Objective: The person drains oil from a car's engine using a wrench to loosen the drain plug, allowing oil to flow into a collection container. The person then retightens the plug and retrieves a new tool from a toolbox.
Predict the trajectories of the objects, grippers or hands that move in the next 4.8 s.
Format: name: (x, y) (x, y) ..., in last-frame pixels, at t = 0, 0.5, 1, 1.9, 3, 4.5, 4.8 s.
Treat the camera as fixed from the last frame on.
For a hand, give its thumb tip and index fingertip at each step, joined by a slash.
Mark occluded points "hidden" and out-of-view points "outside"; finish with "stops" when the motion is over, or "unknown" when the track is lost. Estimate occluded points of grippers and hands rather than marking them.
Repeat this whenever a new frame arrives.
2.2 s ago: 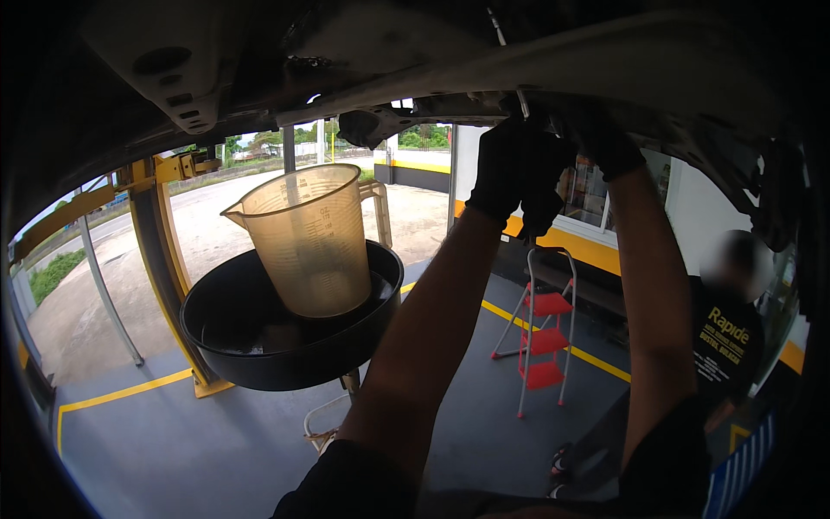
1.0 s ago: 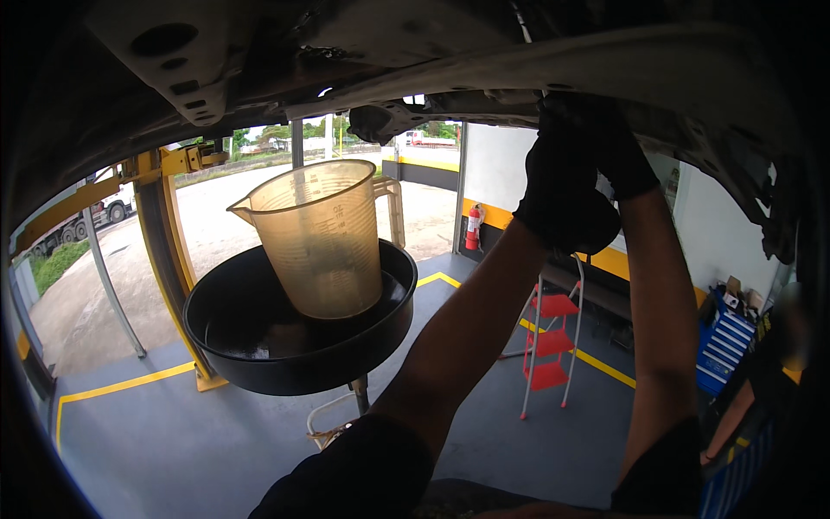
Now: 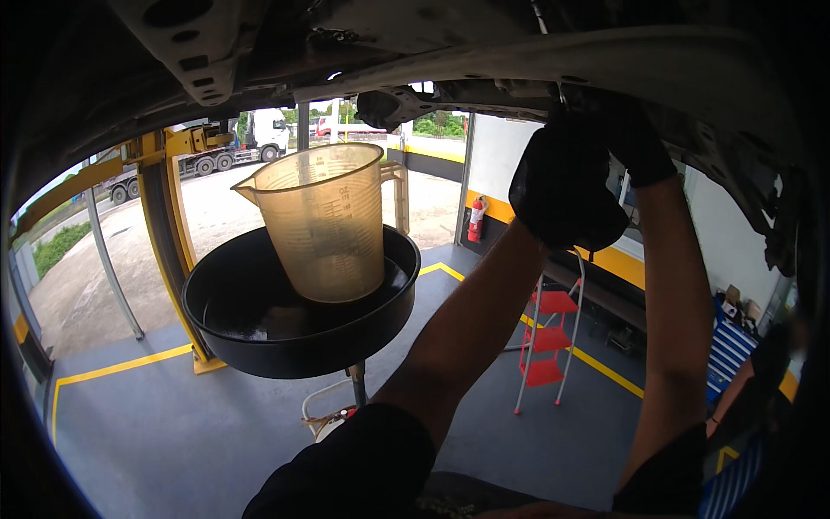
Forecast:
black rag: hidden hidden hidden hidden (485, 265) (451, 262) (481, 256)
steel socket extension bar: (559, 91) (560, 91) (556, 86) (553, 83) (503, 45) (486, 38) (487, 36)
right hand: (583, 96)/(580, 79) (573, 97)/(567, 77) (576, 96)/(565, 82) (566, 107)/(561, 90) (468, 96)/(471, 67) (468, 98)/(459, 72) (451, 93)/(456, 75)

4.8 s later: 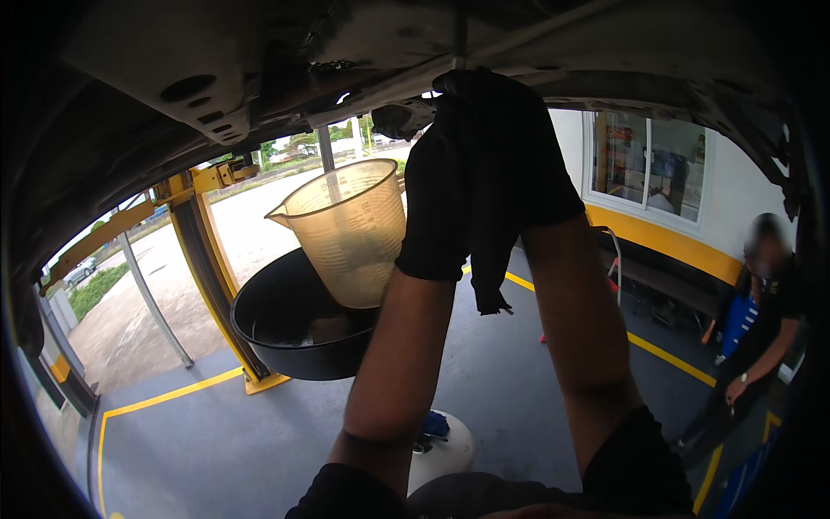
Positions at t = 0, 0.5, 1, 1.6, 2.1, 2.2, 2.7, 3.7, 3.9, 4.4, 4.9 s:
black rag: (490, 247) (479, 250) (449, 377) (477, 508) (630, 489) (655, 488) (696, 478) hidden hidden hidden hidden
steel socket extension bar: (459, 49) (455, 56) (468, 241) (520, 505) outside outside hidden hidden hidden hidden hidden
left hand: (494, 158)/(477, 122) (484, 163)/(473, 132) (456, 293)/(439, 260) (509, 493)/(515, 490) outside outside/(670, 512) (729, 460)/(726, 462) unknown
right hand: (438, 108)/(440, 90) (438, 118)/(441, 99) (491, 290)/(484, 279) (523, 515)/(523, 513) outside unknown

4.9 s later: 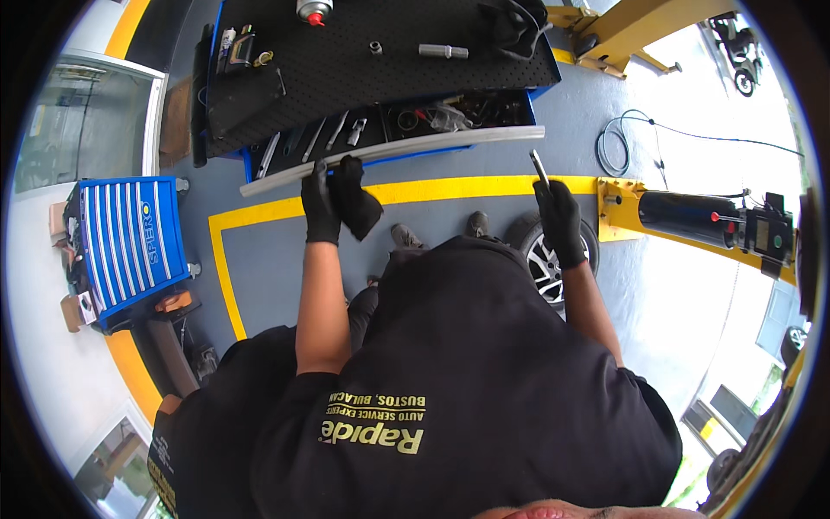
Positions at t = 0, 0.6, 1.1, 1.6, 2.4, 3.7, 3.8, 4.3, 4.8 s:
black rag: (355, 199) (377, 218) (377, 192) stops
steel socket extension bar: (539, 171) (514, 157) (520, 165) (515, 163) (498, 164) (576, 120) (578, 128) (541, 161) (542, 123)
short chrome socket: (375, 48) (375, 48) (375, 48) (375, 48) (375, 48) (375, 48) (375, 48) (375, 48) (359, 24)
chrome universal joint adapter: hidden hidden hidden hidden hidden (548, 92) (550, 102) (516, 134) (506, 83)
blue tool cart drawer: (396, 132) (393, 155) stops
left hand: (321, 163)/(337, 163) (368, 186)/(348, 192) (449, 158)/(438, 135) (455, 126)/(460, 115) (500, 107)/(496, 95) (545, 93)/(541, 86) (547, 99)/(547, 89) (515, 137)/(520, 125) (364, 22)/(360, 12)
right hand: (539, 191)/(540, 190) (519, 178)/(517, 168) (528, 185)/(523, 177) (525, 181)/(517, 174) (511, 178)/(510, 169) (594, 142)/(586, 123) (600, 148)/(588, 130) (565, 176)/(550, 169) (564, 148)/(547, 135)

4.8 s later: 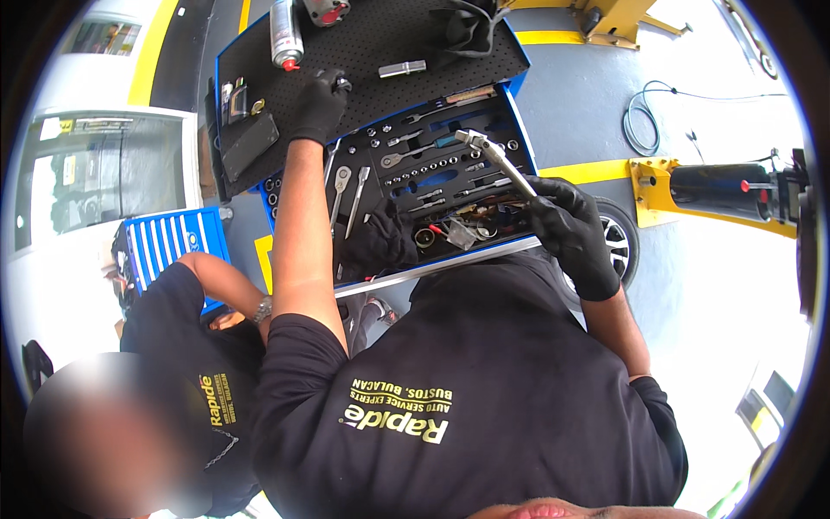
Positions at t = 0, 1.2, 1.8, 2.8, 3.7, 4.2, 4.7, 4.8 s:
black rag: (377, 243) (377, 243) (377, 243) (377, 243) (351, 255) (510, 450) (599, 496) (604, 497)
steel socket extension bar: (515, 175) (551, 201) (586, 178) hidden hidden (460, 426) (579, 492) (587, 490)
short chrome socket: (342, 84) (466, 150) (516, 152) hidden hidden (448, 437) hidden hidden
chrome universal joint adapter: (473, 140) (500, 159) hidden hidden hidden (451, 434) (585, 498) (595, 496)
left hand: (347, 81)/(341, 70) (473, 145)/(478, 120) (497, 140)/(514, 129) (508, 157)/(512, 138) (332, 275)/(338, 266) (466, 464)/(466, 456) (589, 505)/(591, 503) (600, 503)/(601, 501)
right hand: (538, 200)/(523, 185) (579, 221)/(557, 204) (587, 198)/(559, 178) (520, 164)/(497, 152) (511, 222)/(492, 192) (454, 435)/(454, 427) (579, 491)/(579, 487) (584, 489)/(584, 485)

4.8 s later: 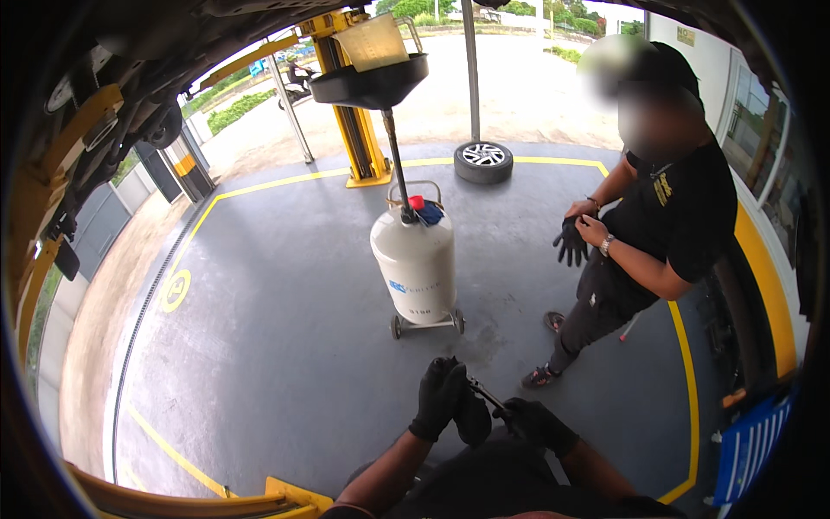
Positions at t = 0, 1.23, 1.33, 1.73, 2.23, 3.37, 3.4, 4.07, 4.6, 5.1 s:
black rag: (472, 418) (333, 40) (352, 26) (374, 5) outside (397, 4) (396, 4) (392, 9) (389, 8) (376, 9)
left hand: (465, 370)/(464, 376) (316, 7)/outside outside outside outside outside outside outside outside outside
right hand: (504, 418)/(500, 416) (326, 51)/(322, 39) (337, 37)/(329, 23) (344, 6)/(344, 1) outside outside outside outside outside outside/(346, 2)

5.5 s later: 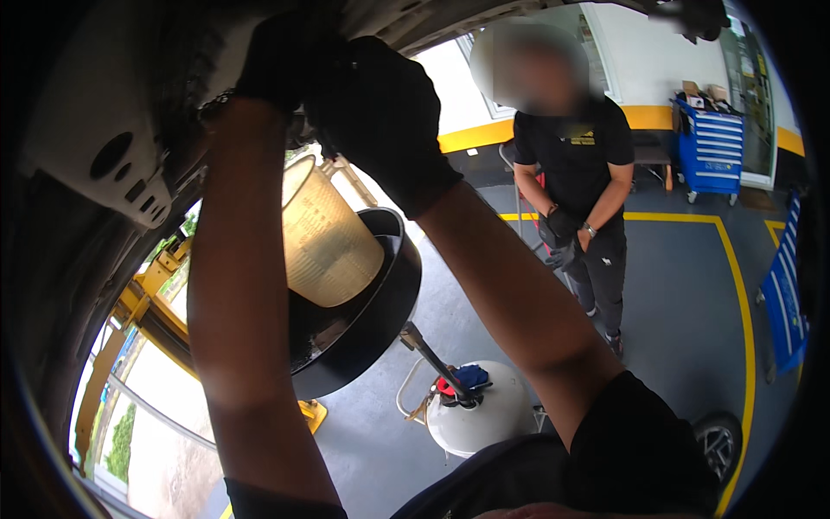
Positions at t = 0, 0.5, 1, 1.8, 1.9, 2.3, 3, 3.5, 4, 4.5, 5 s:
black rag: (311, 123) (312, 132) (318, 136) (334, 122) (340, 123) (332, 124) (338, 122) (342, 124) (336, 122) (344, 121) (326, 133)
left hand: (325, 17)/(333, 14) (344, 19)/(340, 6) (364, 27)/(348, 7) (343, 21)/(343, 15) (345, 16)/(344, 10) (340, 14)/(333, 7) (340, 20)/(341, 8) (343, 10)/(336, 10) (341, 14)/(339, 26) (340, 20)/(336, 12) (331, 26)/(338, 16)
right hand: (326, 75)/(335, 72) (324, 91)/(338, 68) (319, 86)/(338, 71) (335, 56)/(329, 64) (338, 55)/(325, 69) (328, 68)/(322, 71) (332, 72)/(324, 75) (343, 71)/(332, 77) (341, 74)/(330, 67) (329, 90)/(327, 85) (319, 94)/(323, 89)

